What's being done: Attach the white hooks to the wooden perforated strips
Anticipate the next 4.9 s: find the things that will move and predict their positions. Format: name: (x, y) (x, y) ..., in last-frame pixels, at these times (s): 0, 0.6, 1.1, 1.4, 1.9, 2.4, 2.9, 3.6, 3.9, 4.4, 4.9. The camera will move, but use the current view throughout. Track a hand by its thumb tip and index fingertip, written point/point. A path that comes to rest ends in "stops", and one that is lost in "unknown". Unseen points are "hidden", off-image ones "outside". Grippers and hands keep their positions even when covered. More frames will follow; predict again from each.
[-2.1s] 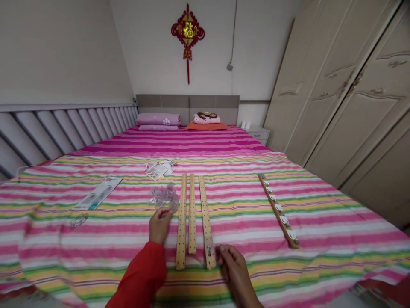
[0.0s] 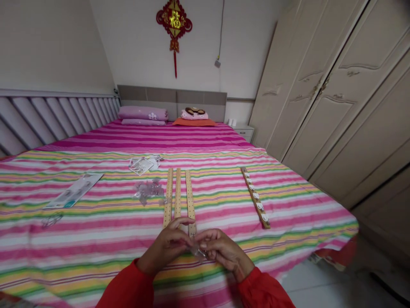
clear adhesive hook: (199, 251) (194, 219) (192, 218) stops
left hand: (192, 244)/(193, 246) (184, 224)/(189, 216) (181, 224)/(191, 214) (182, 225)/(192, 213) (182, 224)/(191, 213) (186, 220)/(192, 213) (188, 218)/(192, 214) (187, 219)/(191, 212) (181, 218)/(184, 213) (158, 202)/(157, 202) (157, 203)/(157, 201)
right hand: (200, 246)/(195, 241) (196, 215)/(198, 216) (195, 214)/(196, 214) (195, 214)/(197, 214) (195, 214)/(197, 214) (195, 214)/(195, 212) (195, 217)/(188, 211) (196, 220)/(193, 213) (201, 231)/(198, 238) (194, 245)/(189, 244) (202, 233)/(200, 236)

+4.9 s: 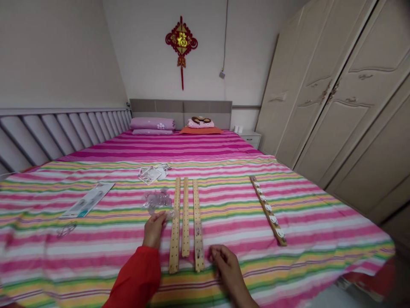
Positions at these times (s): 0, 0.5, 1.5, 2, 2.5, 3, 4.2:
clear adhesive hook: (170, 215) (189, 224) (199, 218) (198, 211) (197, 213) stops
left hand: (166, 214)/(165, 212) (182, 223)/(182, 220) (200, 216)/(198, 215) (197, 205)/(197, 206) (192, 211)/(195, 210) (193, 215)/(197, 210) (194, 216)/(197, 213)
right hand: (212, 249)/(210, 251) (201, 230)/(193, 223) (205, 215)/(204, 220) (201, 207)/(203, 210) (200, 210)/(202, 213) (200, 210)/(202, 213) (200, 214)/(194, 208)

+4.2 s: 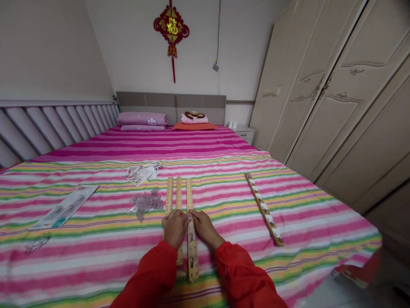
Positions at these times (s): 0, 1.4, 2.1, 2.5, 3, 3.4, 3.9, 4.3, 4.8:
perforated wooden strip: (191, 226) (192, 227) (194, 238) stops
clear adhesive hook: (192, 236) (192, 237) (197, 253) stops
clear adhesive hook: (190, 217) (191, 219) (194, 231) stops
clear adhesive hook: hidden hidden hidden (138, 215) (135, 216) (158, 219) (187, 222) (192, 218) (193, 213)
left hand: (188, 219)/(191, 216) (183, 223)/(183, 206) (177, 232)/(176, 217) (146, 216)/(138, 219) (132, 223)/(131, 226) (156, 227)/(154, 226) (185, 226)/(183, 224) (187, 219)/(185, 216) (183, 218)/(189, 213)
right hand: (194, 216)/(187, 210) (195, 218)/(190, 227) (202, 227)/(202, 240) (202, 226)/(200, 238) (202, 227)/(200, 238) (204, 225)/(201, 232) (192, 224)/(192, 225) (197, 214)/(198, 216) (196, 212)/(197, 212)

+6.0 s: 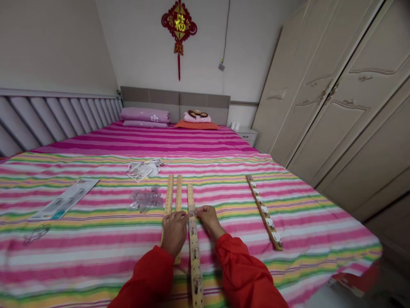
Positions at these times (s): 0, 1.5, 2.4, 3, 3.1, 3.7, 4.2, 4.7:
clear adhesive hook: (195, 253) (195, 253) (195, 254) (193, 267) stops
clear adhesive hook: (193, 231) (193, 231) (193, 231) (193, 240) stops
clear adhesive hook: hidden hidden hidden hidden hidden (152, 198) (170, 212) (192, 226)
left hand: (183, 222)/(193, 214) (184, 223)/(193, 217) (181, 227)/(186, 207) (168, 216)/(172, 208) (159, 211)/(164, 204) (152, 199)/(151, 198) (165, 213)/(164, 210) (190, 224)/(188, 215)
right hand: (195, 211)/(195, 213) (200, 222)/(191, 209) (200, 224)/(190, 220) (203, 230)/(196, 225) (204, 230)/(197, 225) (204, 229)/(199, 223) (206, 223)/(204, 221) (196, 223)/(198, 227)

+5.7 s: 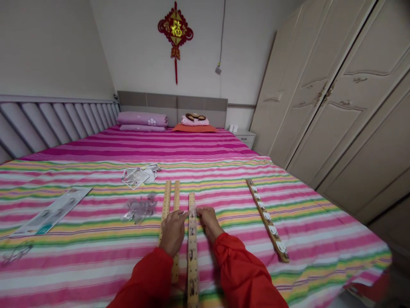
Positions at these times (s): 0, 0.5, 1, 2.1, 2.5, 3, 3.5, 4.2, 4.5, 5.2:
clear adhesive hook: hidden hidden hidden hidden hidden hidden hidden hidden (150, 195) (164, 213)
left hand: (181, 221)/(191, 212) (184, 224)/(193, 215) (185, 227)/(195, 218) (185, 226)/(196, 220) (186, 226)/(197, 218) (155, 212)/(157, 206) (155, 201)/(154, 199) (150, 194)/(148, 193) (147, 193)/(147, 190) (159, 216)/(161, 209)
right hand: (197, 208)/(200, 213) (196, 209)/(199, 214) (194, 209)/(196, 212) (196, 217)/(189, 208) (199, 226)/(190, 221) (203, 221)/(198, 211) (204, 221)/(198, 217) (204, 220)/(198, 217) (204, 221)/(198, 217) (201, 218)/(198, 217)

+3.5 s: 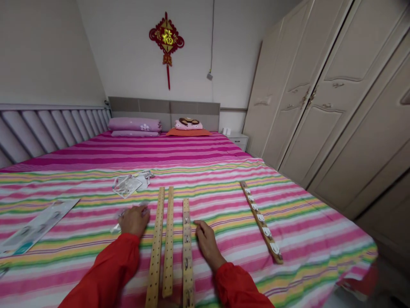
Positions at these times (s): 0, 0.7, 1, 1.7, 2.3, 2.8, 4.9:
clear adhesive hook: hidden hidden (143, 204) (157, 222) (174, 241) (184, 218) (186, 208)
left hand: (148, 210)/(147, 207) (143, 203)/(141, 201) (139, 202)/(140, 199) (151, 225)/(153, 218) (169, 234)/(166, 230) (179, 216)/(180, 213) (180, 214)/(186, 207)
right hand: (199, 227)/(193, 223) (199, 227)/(193, 224) (199, 227)/(192, 224) (195, 225)/(193, 224) (182, 241)/(174, 236) (188, 219)/(188, 220) (190, 207)/(192, 209)

